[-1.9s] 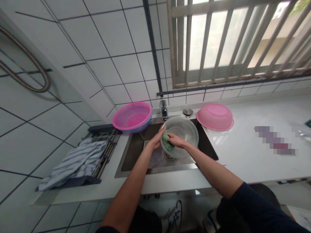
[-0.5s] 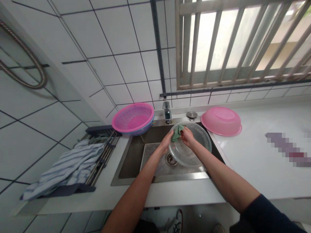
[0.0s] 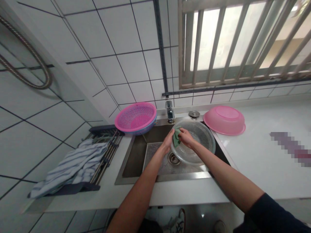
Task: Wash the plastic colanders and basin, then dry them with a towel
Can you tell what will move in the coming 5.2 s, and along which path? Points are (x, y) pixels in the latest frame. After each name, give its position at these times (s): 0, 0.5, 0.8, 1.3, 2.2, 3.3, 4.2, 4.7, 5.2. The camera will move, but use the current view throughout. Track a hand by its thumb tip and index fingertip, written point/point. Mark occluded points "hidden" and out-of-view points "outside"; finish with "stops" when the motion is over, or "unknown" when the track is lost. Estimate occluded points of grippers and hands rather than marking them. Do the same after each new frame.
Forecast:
translucent white plastic colander: (193, 142) (194, 142) (189, 140) (191, 140) hidden (188, 136) (193, 139) (192, 141) (187, 140)
green scrubbing cloth: (176, 137) (178, 136) (176, 136) (174, 137) (174, 138) (173, 142) (178, 132) (177, 135) (172, 140)
right hand: (177, 134)/(178, 134) (179, 134)/(178, 133) (176, 138)/(175, 136) (175, 138)/(173, 137) (176, 139)/(173, 138) (176, 146)/(173, 145) (178, 132)/(176, 129) (177, 134)/(176, 132) (174, 143)/(171, 141)

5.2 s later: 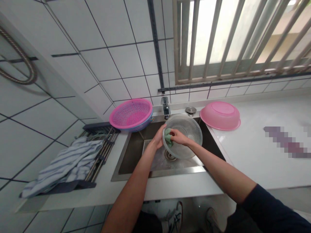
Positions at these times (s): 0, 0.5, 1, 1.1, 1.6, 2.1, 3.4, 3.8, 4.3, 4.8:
translucent white plastic colander: (183, 136) (189, 138) (190, 138) (189, 137) (190, 138) (189, 139) (184, 135) (190, 137) (186, 136) (183, 134)
green scrubbing cloth: (168, 137) (173, 129) (174, 129) (173, 130) (175, 128) (176, 128) (168, 138) (177, 127) (169, 135) (168, 137)
left hand: (167, 124)/(172, 128) (168, 124)/(177, 128) (169, 125)/(178, 130) (169, 125)/(178, 128) (170, 125)/(178, 130) (170, 125)/(179, 129) (166, 124)/(172, 125) (170, 125)/(178, 129) (167, 124)/(174, 125) (164, 123)/(172, 124)
right hand: (170, 139)/(167, 137) (173, 130)/(171, 128) (175, 129)/(173, 127) (173, 132)/(171, 130) (175, 129)/(173, 127) (175, 128)/(174, 126) (171, 141)/(169, 141) (176, 128)/(174, 126) (171, 137)/(170, 137) (171, 142)/(169, 141)

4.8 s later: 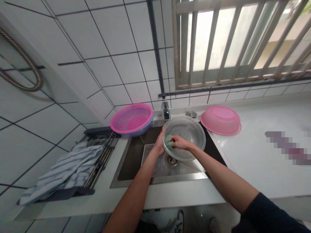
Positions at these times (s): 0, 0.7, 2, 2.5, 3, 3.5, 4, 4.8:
translucent white plastic colander: (184, 138) (187, 140) (188, 142) (186, 141) (189, 141) (192, 141) (193, 142) (188, 141)
green scrubbing cloth: (169, 142) (170, 140) (171, 148) (169, 145) (171, 138) (174, 134) (179, 131) (170, 143)
left hand: (165, 128)/(172, 128) (167, 129)/(176, 132) (168, 130)/(174, 131) (167, 129)/(173, 130) (169, 129)/(176, 132) (170, 130)/(177, 133) (171, 129)/(178, 133) (168, 130)/(176, 133)
right hand: (172, 147)/(170, 146) (173, 143)/(170, 143) (173, 150)/(172, 150) (172, 148)/(172, 148) (173, 140)/(171, 140) (175, 135)/(173, 135) (178, 130)/(176, 129) (172, 146)/(171, 146)

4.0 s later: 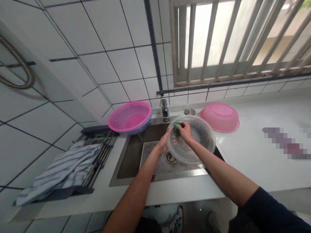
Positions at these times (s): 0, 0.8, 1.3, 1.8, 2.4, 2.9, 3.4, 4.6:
translucent white plastic colander: (191, 139) (186, 139) (189, 138) (186, 143) (188, 141) (187, 138) (186, 138) hidden
green scrubbing cloth: (177, 129) (168, 141) (173, 133) (170, 135) (171, 134) (170, 138) (168, 140) (167, 143)
right hand: (176, 128)/(174, 127) (171, 143)/(170, 144) (173, 133)/(172, 132) (172, 136)/(170, 135) (173, 134)/(172, 133) (171, 139)/(170, 139) (171, 143)/(169, 143) (170, 145)/(168, 145)

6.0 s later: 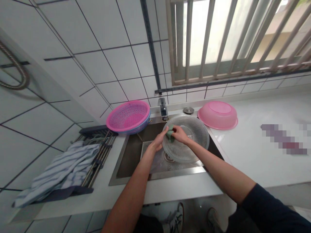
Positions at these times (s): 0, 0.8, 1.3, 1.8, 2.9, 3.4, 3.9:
left hand: (169, 127)/(175, 131) (165, 125)/(172, 125) (167, 126)/(174, 127) (167, 126)/(174, 127) (165, 125)/(172, 127) (170, 128)/(174, 129) unknown
right hand: (171, 134)/(169, 133) (170, 141)/(168, 140) (171, 137)/(169, 137) (172, 135)/(170, 134) (170, 141)/(169, 140) (174, 130)/(172, 128) (171, 137)/(170, 136)

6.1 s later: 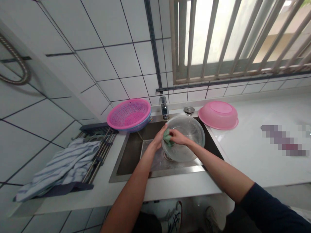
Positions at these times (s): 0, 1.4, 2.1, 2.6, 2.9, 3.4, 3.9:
green scrubbing cloth: (168, 137) (171, 130) (167, 140) (173, 128) (167, 139) (167, 134) (171, 130)
right hand: (170, 139)/(167, 138) (172, 131)/(169, 130) (170, 142)/(168, 142) (174, 129)/(171, 127) (170, 142)/(167, 142) (170, 136)/(168, 136) (172, 132)/(170, 131)

